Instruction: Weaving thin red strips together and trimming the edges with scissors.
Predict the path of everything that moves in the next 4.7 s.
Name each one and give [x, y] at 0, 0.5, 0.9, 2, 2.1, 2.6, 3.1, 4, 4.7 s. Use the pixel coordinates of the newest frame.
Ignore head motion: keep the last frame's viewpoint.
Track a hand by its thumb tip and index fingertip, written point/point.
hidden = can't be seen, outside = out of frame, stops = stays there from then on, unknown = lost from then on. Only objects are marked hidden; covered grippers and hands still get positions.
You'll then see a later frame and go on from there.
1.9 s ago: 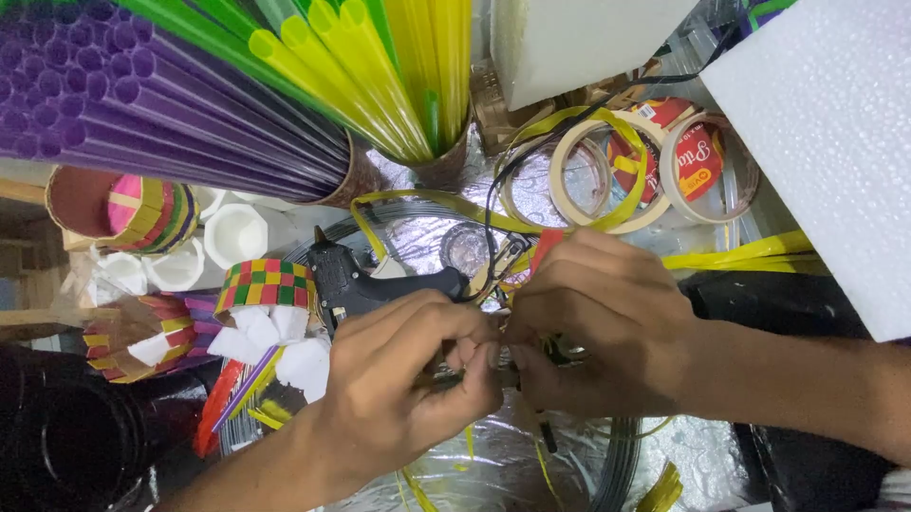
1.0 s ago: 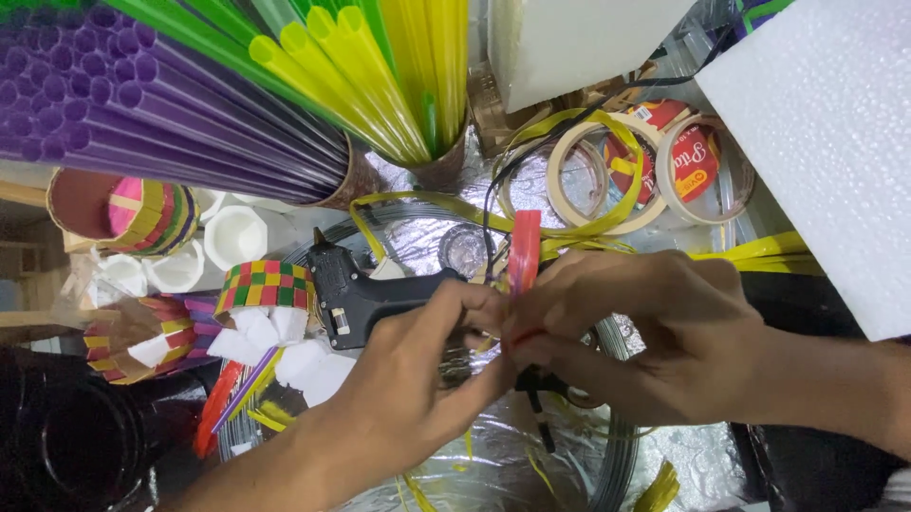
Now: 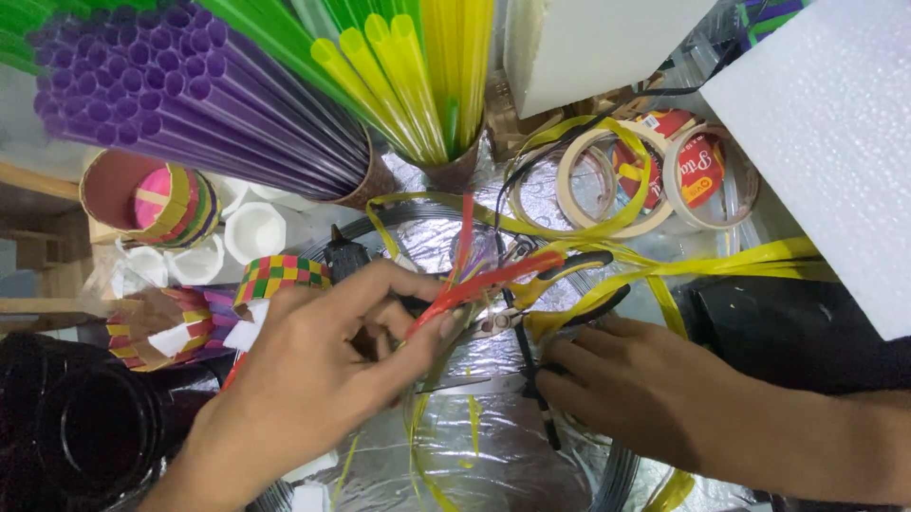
bundle of red and multicolored plastic strips: [448, 299] [386, 321] [386, 325] [399, 329] [399, 329] [401, 331] [402, 333] stops
black-handled scissors: [530, 375] [643, 373] [658, 339] [635, 330] [635, 330] [633, 329] [634, 331] [644, 334] [649, 336]
left hand: [443, 329]/[430, 314] [349, 359]/[361, 327] [350, 368]/[364, 326] [368, 372]/[380, 322] [368, 372]/[378, 324] [375, 371]/[381, 329] [373, 371]/[382, 330] [378, 371]/[387, 334] [377, 369]/[390, 328]
right hand: [547, 398]/[566, 393] [710, 394]/[661, 364] [765, 391]/[687, 325] [729, 374]/[663, 318] [731, 375]/[664, 315] [721, 364]/[661, 316] [725, 369]/[665, 320] [740, 387]/[671, 328] [752, 384]/[675, 326]

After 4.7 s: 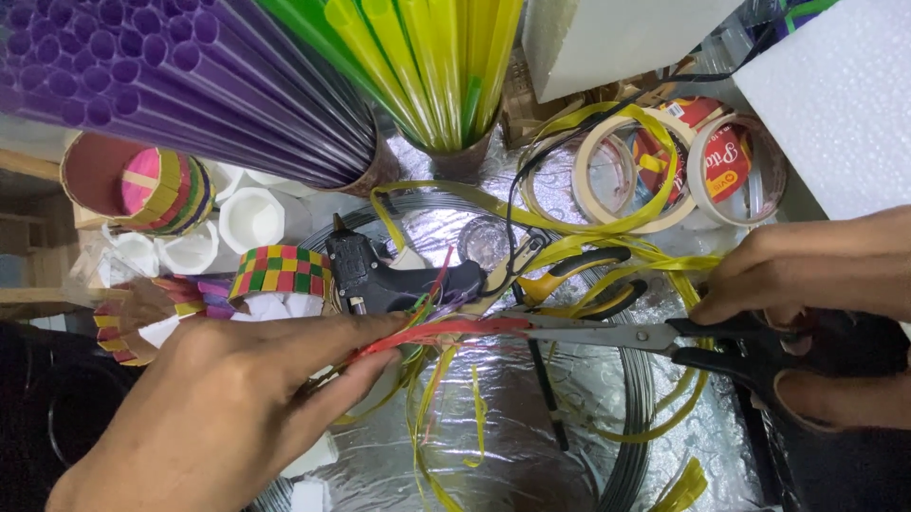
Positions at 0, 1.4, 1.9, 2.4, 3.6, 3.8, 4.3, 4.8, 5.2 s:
bundle of red and multicolored plastic strips: [416, 331] [418, 331] [405, 313] [469, 328] [527, 307] [528, 313] [530, 317] [524, 324] [504, 315]
black-handled scissors: [669, 337] [666, 340] [690, 358] [533, 393] [541, 392] stops
left hand: [382, 370]/[396, 325] [387, 366]/[404, 328] [368, 354]/[364, 326] [455, 377]/[423, 358] [504, 313]/[515, 293] [503, 312]/[509, 298] [502, 312]/[508, 309] [494, 314]/[499, 315] [484, 307]/[484, 306]
right hand: [774, 389]/[695, 327] [759, 379]/[684, 329] [809, 420]/[699, 336] [555, 403]/[536, 395] [522, 330]/[519, 308] [528, 320]/[516, 290] [520, 318]/[519, 316] [525, 326]/[522, 304] [578, 369]/[547, 323]

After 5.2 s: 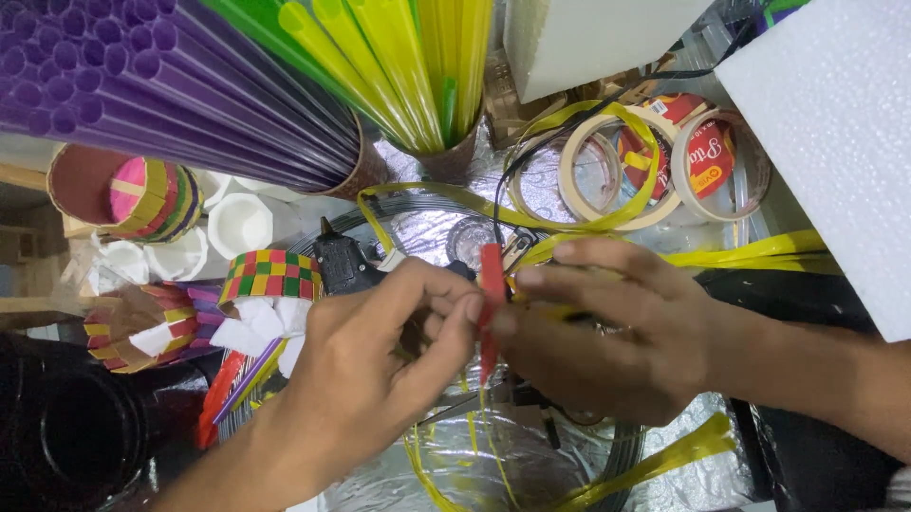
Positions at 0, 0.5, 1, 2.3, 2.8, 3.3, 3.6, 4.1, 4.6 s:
bundle of red and multicolored plastic strips: [491, 316] [502, 338] [502, 330] [514, 305] [514, 314] [502, 325] [502, 333] [489, 324] [518, 301]
left hand: [470, 309]/[471, 308] [447, 300]/[443, 303] [449, 310]/[450, 305] [484, 324]/[484, 315] [462, 317]/[464, 311] [450, 299]/[444, 298] [442, 295]/[436, 286] [447, 302]/[443, 297] [487, 340]/[501, 326]
right hand: [566, 369]/[534, 323] [575, 456]/[509, 439] [571, 455]/[528, 438] [503, 328]/[508, 314] [505, 343]/[514, 353] [537, 417]/[525, 407] [546, 439]/[522, 418] [554, 385]/[547, 366] [515, 341]/[515, 318]

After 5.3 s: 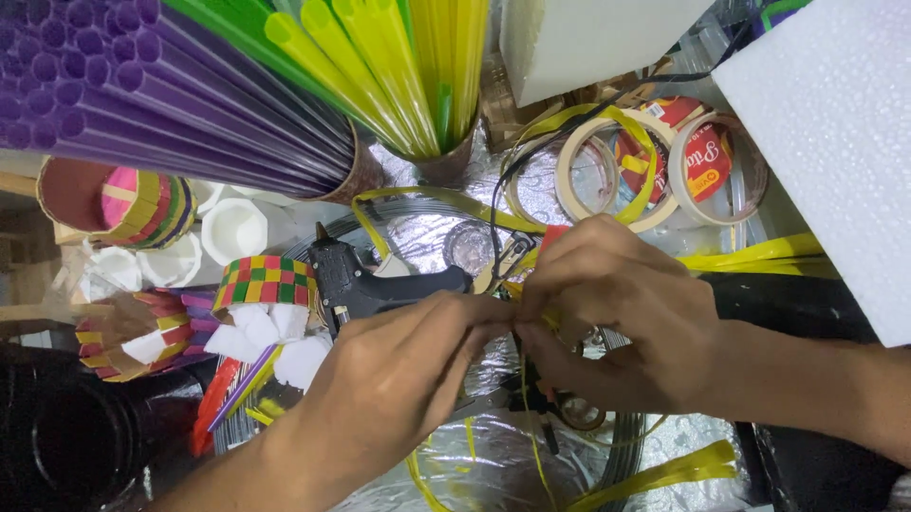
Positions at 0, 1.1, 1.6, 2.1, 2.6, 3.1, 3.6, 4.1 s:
bundle of red and multicolored plastic strips: [524, 310] [528, 321] [528, 324] [528, 316] [523, 344] [515, 328] [539, 311] [527, 321]
left hand: [488, 335]/[502, 319] [501, 322]/[507, 309] [507, 324]/[506, 315] [504, 322]/[511, 303] [466, 290]/[473, 286] [465, 305]/[478, 288] [503, 320]/[507, 302] [501, 326]/[510, 311]
right hand: [520, 327]/[562, 341] [526, 326]/[570, 299] [522, 323]/[575, 311] [538, 339]/[582, 350] [567, 482]/[565, 460] [597, 500]/[580, 474] [558, 297]/[585, 279] [531, 323]/[542, 314]

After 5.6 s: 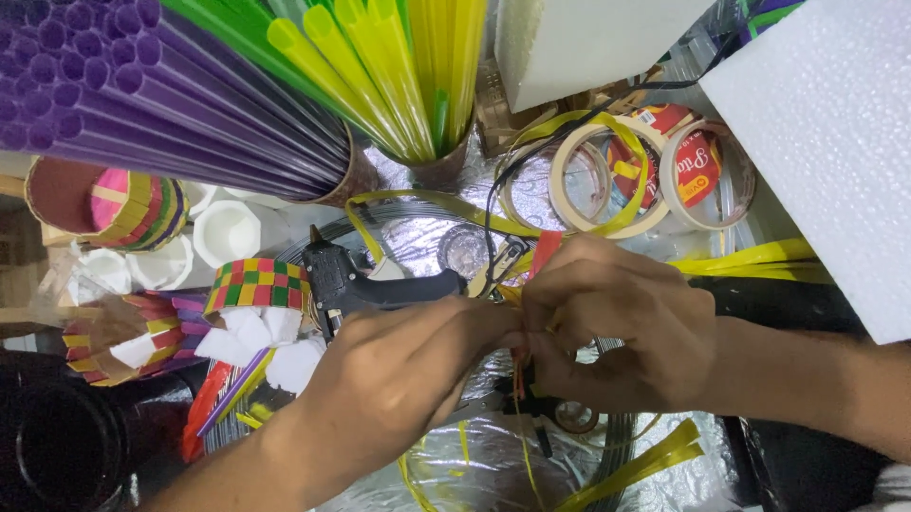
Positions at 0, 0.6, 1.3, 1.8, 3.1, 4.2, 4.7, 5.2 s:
bundle of red and multicolored plastic strips: [522, 324] [525, 322] [514, 322] [498, 323] [523, 307] [518, 304] stops
left hand: [482, 349]/[508, 331] [515, 347]/[516, 332] [484, 314]/[497, 307] [427, 274]/[418, 279] [519, 354]/[520, 330] [517, 352]/[507, 329] [514, 362]/[514, 341] [516, 366]/[516, 339]
right hand: [520, 332]/[561, 341] [532, 347]/[592, 352] [542, 380]/[609, 385] [565, 446]/[628, 450] [554, 358]/[609, 329] [528, 353]/[612, 359] [529, 368]/[584, 384] [525, 371]/[563, 372]

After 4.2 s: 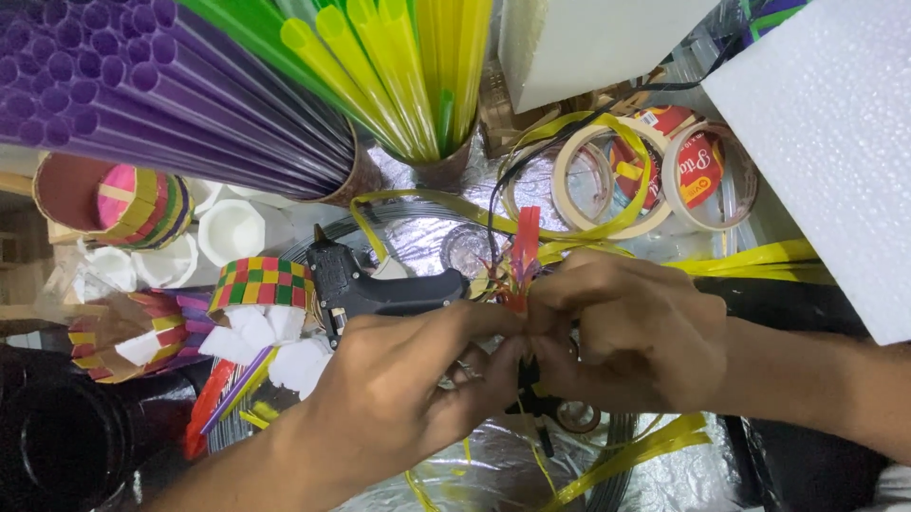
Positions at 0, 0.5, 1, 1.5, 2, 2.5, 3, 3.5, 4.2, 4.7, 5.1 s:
bundle of red and multicolored plastic strips: [521, 303] [508, 303] [515, 301] [518, 304] [533, 318] [523, 318] [521, 324] [524, 326] [534, 315] [546, 333] [494, 298]
left hand: [519, 351]/[510, 328] [516, 361]/[517, 340] [518, 366]/[518, 338] [508, 335]/[513, 323] [524, 337]/[519, 312] [516, 342]/[510, 348] [499, 337]/[509, 340] [429, 287]/[434, 294] [367, 280]/[396, 266] [512, 381]/[547, 367] [523, 334]/[537, 340]
right hand: [531, 352]/[614, 358] [531, 367]/[587, 383] [527, 370]/[565, 371] [532, 334]/[600, 331] [532, 331]/[606, 332] [526, 364]/[612, 369] [525, 371]/[567, 387] [573, 437]/[636, 449] [605, 450]/[586, 438] [606, 447]/[593, 423] [661, 414]/[666, 279]

